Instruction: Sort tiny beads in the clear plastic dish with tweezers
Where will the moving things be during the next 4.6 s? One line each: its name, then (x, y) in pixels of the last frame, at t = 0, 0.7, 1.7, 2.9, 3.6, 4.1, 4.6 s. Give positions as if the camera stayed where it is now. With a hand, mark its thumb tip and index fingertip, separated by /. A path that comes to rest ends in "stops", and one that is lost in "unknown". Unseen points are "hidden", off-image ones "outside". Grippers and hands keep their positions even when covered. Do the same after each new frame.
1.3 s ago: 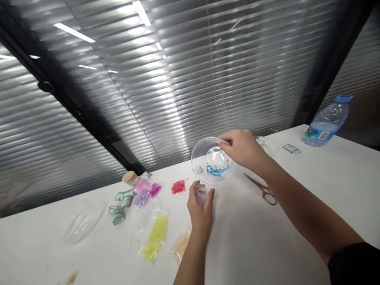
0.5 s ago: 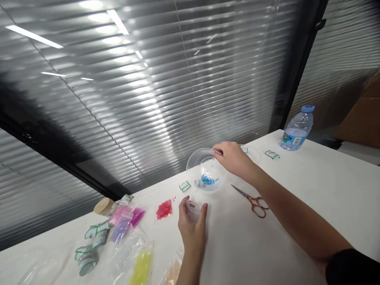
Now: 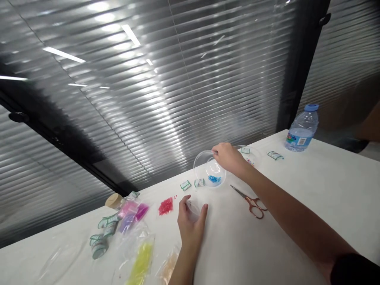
clear plastic dish: (210, 169) (210, 167) (190, 179) (188, 180) stops
left hand: (203, 204)/(190, 197) (200, 206)/(187, 198) (207, 209)/(195, 198) (208, 210)/(197, 202) stops
right hand: (216, 154)/(215, 159) (216, 153)/(214, 158) (207, 174)/(204, 185) (200, 180)/(195, 186) (203, 184)/(193, 190) (202, 184)/(192, 190) (200, 186)/(194, 194)

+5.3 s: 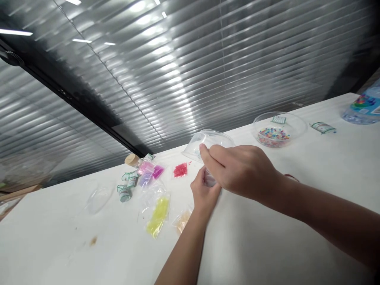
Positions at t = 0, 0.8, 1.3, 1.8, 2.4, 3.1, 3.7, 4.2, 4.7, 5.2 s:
clear plastic dish: (205, 147) (206, 142) (204, 148) (200, 150) (223, 155) (236, 158) stops
small zip bag for blue beads: (210, 179) (210, 177) (210, 177) (211, 177) (201, 175) (198, 175) (206, 182) (209, 196) (213, 198) (219, 193)
left hand: (220, 175)/(213, 168) (223, 176)/(211, 167) (222, 176)/(212, 167) (223, 177)/(212, 170) (216, 173)/(199, 167) (211, 173)/(194, 166) (209, 180)/(210, 187) (215, 189)/(212, 202) (223, 193)/(220, 200) (222, 196)/(221, 196)
right hand: (220, 154)/(215, 165) (222, 144)/(215, 151) (215, 151)/(212, 160) (215, 153)/(206, 157) unknown

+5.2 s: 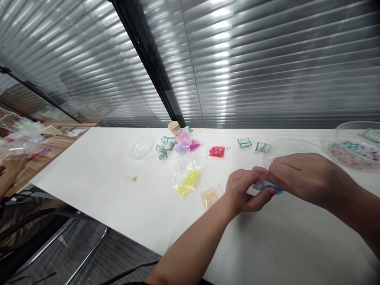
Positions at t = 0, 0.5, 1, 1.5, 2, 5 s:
small zip bag for blue beads: (268, 186) (220, 155) (215, 159) (210, 163) stops
small zip bag for peach beads: (210, 198) (210, 198) (210, 198) (225, 205) (303, 202) (316, 211)
left hand: (274, 190)/(266, 189) (220, 148)/(213, 143) (223, 191)/(217, 180) (230, 201)/(227, 191) (290, 210)/(302, 217) unknown
right hand: (264, 171)/(285, 186) (289, 166)/(285, 138) (272, 222)/(276, 221) (290, 223)/(292, 230) (290, 200)/(295, 198) (307, 230)/(322, 240)

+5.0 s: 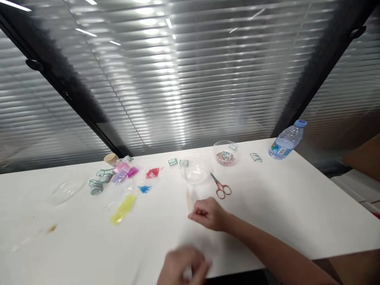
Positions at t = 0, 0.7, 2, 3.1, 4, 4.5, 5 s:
small zip bag for peach beads: (192, 199) (206, 177) (195, 174) (198, 183) (204, 179) (206, 176) (211, 176)
right hand: (191, 213)/(200, 217) (198, 187)/(204, 192) (200, 185)/(201, 188) (193, 191)/(193, 178) (193, 186)/(201, 168) (195, 181)/(205, 165) (199, 177)/(209, 163)

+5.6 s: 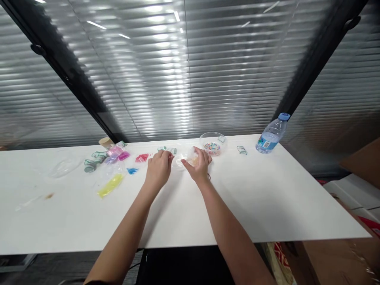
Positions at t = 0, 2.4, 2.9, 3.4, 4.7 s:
small zip bag for peach beads: (191, 161) hidden hidden (185, 159) (182, 158)
left hand: (171, 157)/(171, 158) (185, 153)/(198, 145) (181, 157)/(187, 147) (178, 186)/(180, 192) (188, 172)/(166, 150)

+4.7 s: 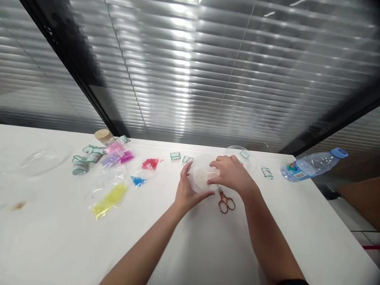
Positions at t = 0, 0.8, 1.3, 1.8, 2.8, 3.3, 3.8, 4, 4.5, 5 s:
small zip bag for peach beads: (205, 175) (207, 176) (207, 176) (209, 170) (218, 159) (176, 165) (163, 171) stops
left hand: (212, 195)/(188, 163) (213, 199)/(190, 164) (214, 199)/(190, 164) (214, 200)/(190, 165) (207, 191)/(194, 163) (182, 171)/(181, 167) (192, 170)/(188, 163) (196, 173)/(193, 164) stops
right hand: (208, 180)/(211, 171) (216, 178)/(214, 173) (217, 176)/(214, 173) (217, 173)/(215, 159) (212, 162)/(205, 149) (200, 173)/(197, 163) (206, 195)/(200, 180) (205, 192)/(200, 183) (205, 186)/(202, 190) (203, 185)/(202, 190)

